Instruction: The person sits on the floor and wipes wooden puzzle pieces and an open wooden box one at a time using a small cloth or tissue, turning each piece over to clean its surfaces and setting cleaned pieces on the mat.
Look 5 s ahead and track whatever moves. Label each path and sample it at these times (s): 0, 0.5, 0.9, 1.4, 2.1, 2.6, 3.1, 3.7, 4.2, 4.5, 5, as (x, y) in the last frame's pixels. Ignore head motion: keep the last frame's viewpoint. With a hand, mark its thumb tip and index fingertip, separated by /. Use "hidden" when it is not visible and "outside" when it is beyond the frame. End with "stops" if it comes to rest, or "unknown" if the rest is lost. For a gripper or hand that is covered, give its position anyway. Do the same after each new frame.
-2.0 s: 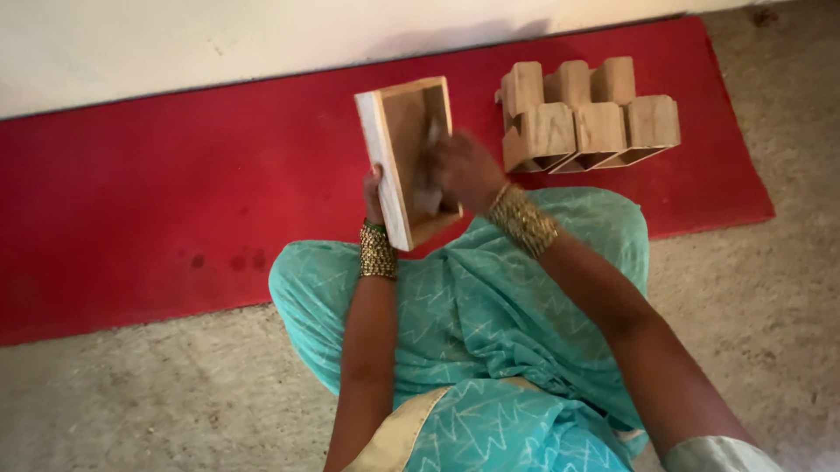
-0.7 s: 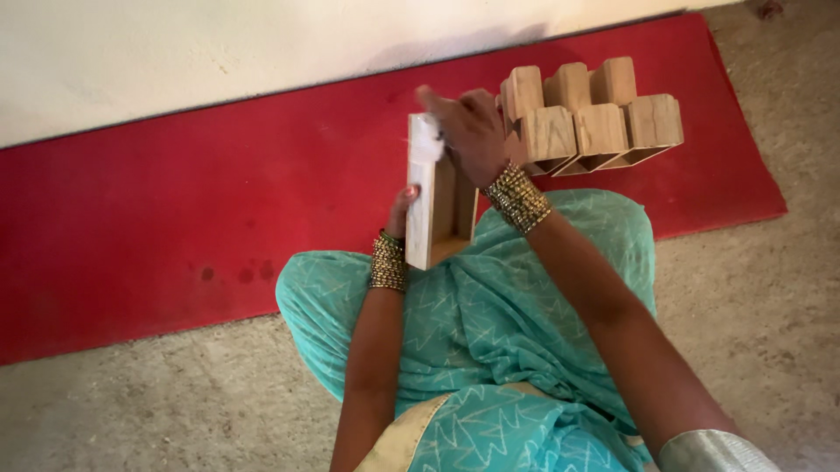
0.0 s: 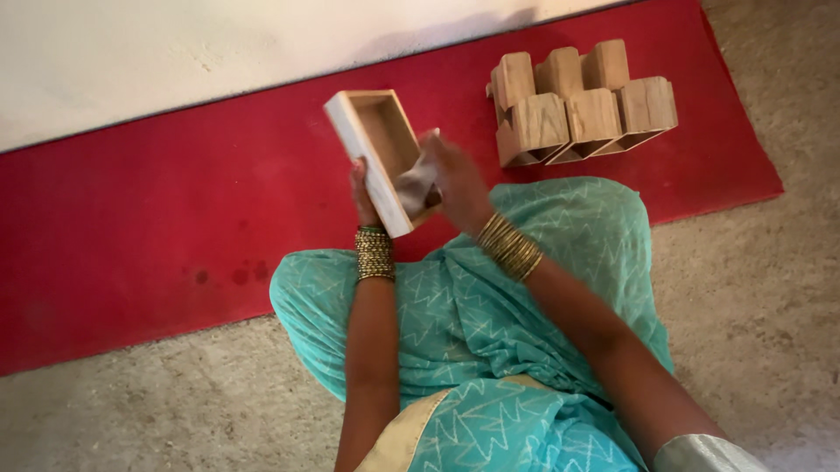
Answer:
open wooden box: (383, 160) (389, 160) (387, 151) (342, 152) (304, 177) stops
small white cloth: (416, 184) (419, 203) (479, 166) (560, 134) (517, 118) (426, 152) (414, 189) (414, 153) (454, 196) (501, 159) (454, 169)
wooden toy engine: (528, 111) (528, 111) (528, 111) (528, 111) (521, 109) (425, 140) (418, 139) (419, 145) (424, 145) (423, 152) (422, 159)
left hand: (354, 157)/(374, 145) (361, 159)/(378, 151) (351, 158)/(366, 141) (328, 144)/(309, 136) (297, 157)/(256, 148) (402, 148)/(379, 126) (387, 137)/(413, 132) (395, 131)/(416, 134) (415, 135)/(418, 126) (386, 133)/(396, 130) (384, 156)/(395, 147)
right hand: (434, 165)/(424, 139) (423, 206)/(410, 198) (505, 138)/(481, 135) (566, 118)/(574, 99) (508, 162)/(507, 82) (429, 165)/(414, 127) (414, 177)/(390, 143) (403, 151)/(399, 102) (439, 183)/(425, 163) (491, 140)/(477, 147) (392, 176)/(388, 143)

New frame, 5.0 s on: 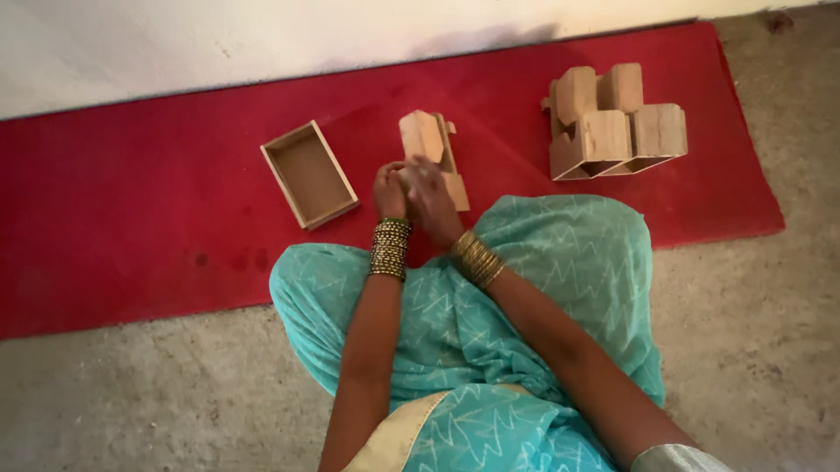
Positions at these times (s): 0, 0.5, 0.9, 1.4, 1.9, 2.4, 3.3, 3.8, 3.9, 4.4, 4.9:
small white cloth: (463, 176) (415, 182) (416, 173) (413, 196) hidden hidden (525, 176) (506, 173) (499, 176) (468, 188) hidden
wooden toy engine: (432, 163) (422, 167) (419, 168) (419, 165) (416, 168) (478, 173) (457, 177) (436, 182) (427, 175) (424, 200) (413, 197)
left hand: (394, 156)/(406, 149) (365, 161)/(382, 156) (363, 154)/(380, 156) (378, 141)/(381, 161) (415, 167)/(367, 160) (440, 193)/(436, 154) (406, 178)/(406, 118) (419, 153)/(366, 129) (408, 153)/(354, 116) (421, 170)/(379, 116) (383, 165)/(362, 116)
right hand: (402, 176)/(401, 144) (396, 216)/(402, 171) (395, 206)/(407, 159) (390, 230)/(399, 178) (439, 169)/(427, 169) (481, 162)/(483, 147) (529, 150)/(519, 137) (501, 152)/(492, 151) (499, 158)/(480, 155) (462, 170)/(465, 153) (450, 230)/(435, 221)

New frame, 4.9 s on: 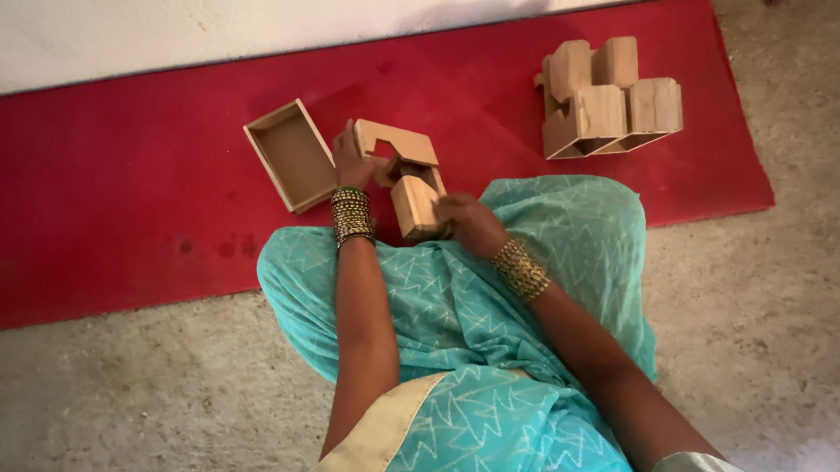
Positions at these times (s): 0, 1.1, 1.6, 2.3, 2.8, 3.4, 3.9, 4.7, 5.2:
open wooden box: (293, 155) (293, 155) (293, 155) (293, 155) (293, 155) (292, 153) (281, 158) (249, 162) (252, 162)
small white cloth: hidden (450, 159) (425, 139) (475, 149) (431, 178) (420, 175) (389, 173) (338, 171) hidden
wooden toy engine: (404, 178) (415, 183) (419, 183) (408, 173) (396, 144) (408, 151) (338, 148) (295, 147) (295, 148)
left hand: (372, 145)/(349, 94) (415, 153)/(372, 99) (408, 150)/(379, 95) (417, 141)/(386, 80) (361, 145)/(344, 154) (368, 187)/(350, 154) (274, 203)/(279, 195) (248, 184)/(247, 181) (391, 144)/(380, 126)
right hand: (442, 212)/(427, 202) (442, 156)/(442, 141) (412, 128)/(414, 130) (471, 142)/(467, 128) (428, 166)/(415, 150) (377, 161)/(399, 149) (314, 167)/(320, 149) (319, 167)/(317, 145) (554, 111)/(592, 64)

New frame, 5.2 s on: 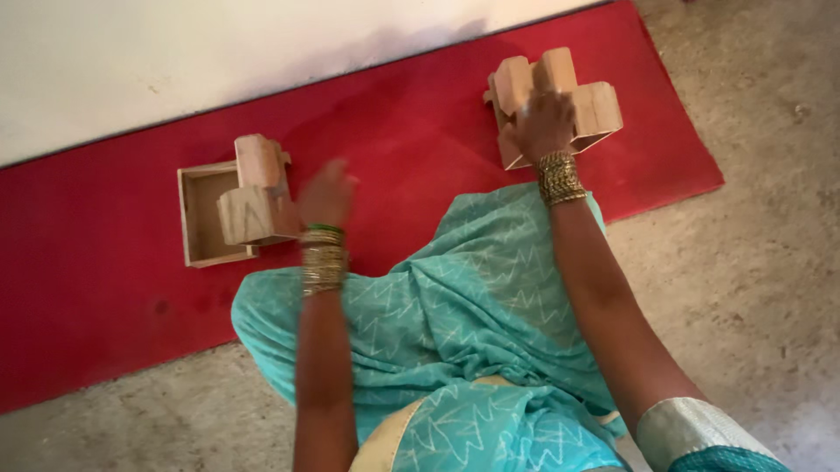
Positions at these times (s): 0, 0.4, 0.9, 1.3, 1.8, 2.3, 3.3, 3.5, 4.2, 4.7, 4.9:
small white cloth: hidden hidden hidden hidden hidden (367, 193) (358, 207) (399, 174) (464, 173) (418, 156) (383, 168)
wooden toy engine: (525, 113) (521, 114) (396, 153) (394, 153) (386, 155) (371, 166) (367, 166) (364, 168) (403, 163) (413, 170) (416, 172)
left hand: (353, 177)/(341, 161) (393, 210)/(379, 189) (365, 154)/(380, 149) (369, 151)/(394, 153) (358, 146)/(381, 160) (345, 155)/(321, 178) (353, 164)/(315, 183) (357, 167)/(309, 183) (404, 184)/(409, 157) (428, 204)/(433, 191) (435, 216)/(437, 199)
right hand: (505, 125)/(531, 77) (503, 146)/(508, 83) (366, 183)/(360, 141) (391, 198)/(389, 152) (389, 199)/(377, 164) (364, 179)/(362, 155) (363, 196)/(348, 164) (388, 165)/(390, 147) (469, 146)/(468, 143) (423, 154)/(414, 142) (389, 168)/(380, 160)

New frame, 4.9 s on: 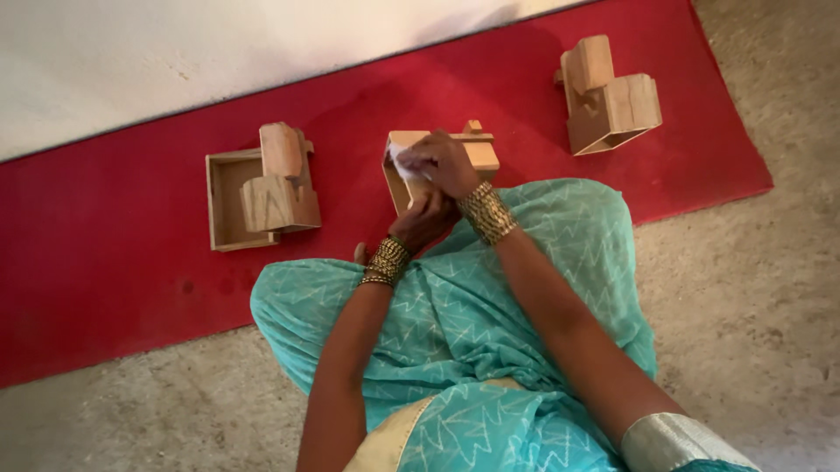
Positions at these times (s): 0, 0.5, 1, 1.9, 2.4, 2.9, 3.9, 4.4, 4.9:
small white cloth: (404, 160) (444, 136) (460, 147) (488, 156) (451, 131) (475, 138) (481, 126) (439, 176) hidden
wooden toy engine: (437, 165) (431, 166) (431, 165) (431, 157) (423, 174) (422, 169) (432, 180) (415, 172) (427, 174)
left hand: (455, 210)/(458, 193) (458, 209)/(460, 194) (456, 206)/(455, 197) (442, 188)/(448, 169) (429, 195)/(404, 152) (425, 185)/(388, 146) (416, 174)/(384, 149) (392, 162)/(366, 155) (412, 179)/(383, 162)
right hand: (410, 160)/(401, 151) (438, 148)/(431, 128) (455, 144)/(453, 134) (475, 138)/(474, 134) (435, 145)/(427, 132) (465, 122)/(466, 105) (474, 113)/(464, 112) (433, 171)/(427, 165) (452, 138)/(449, 130)

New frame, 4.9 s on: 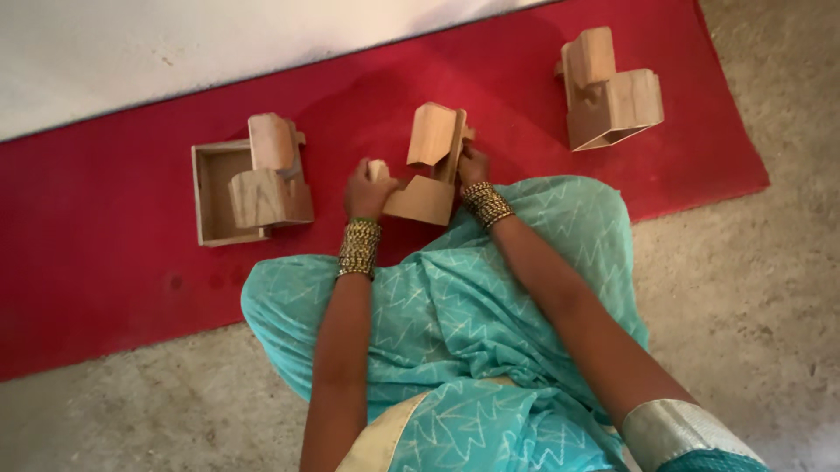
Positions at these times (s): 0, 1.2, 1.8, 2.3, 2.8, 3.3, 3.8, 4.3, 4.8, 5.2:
small white cloth: hidden (417, 184) (422, 186) (422, 186) (541, 100) (627, 72) (500, 103) (436, 160) (457, 143) hidden
wooden toy engine: (423, 168) (327, 152) (325, 160) stops
wooden toy engine: (610, 92) (610, 92) (610, 92) (610, 92) (610, 92) (603, 91) (474, 117) (443, 130) stops
left hand: (407, 173)/(377, 155) (349, 160)/(285, 141) (320, 185)/(320, 126) (316, 208)/(317, 140) (311, 177)/(317, 137) (315, 205)/(312, 141) (347, 216)/(340, 143) (359, 206)/(349, 140) (375, 204)/(373, 142) (422, 216)/(424, 159)
right hand: (448, 131)/(445, 122) (413, 166)/(405, 157) (418, 168)/(411, 159) (417, 171)/(410, 161) (556, 73)/(550, 56) (578, 80)/(652, 42) (467, 114)/(502, 79) (416, 156)/(448, 111) (425, 145)/(478, 99) (429, 119)/(448, 89)

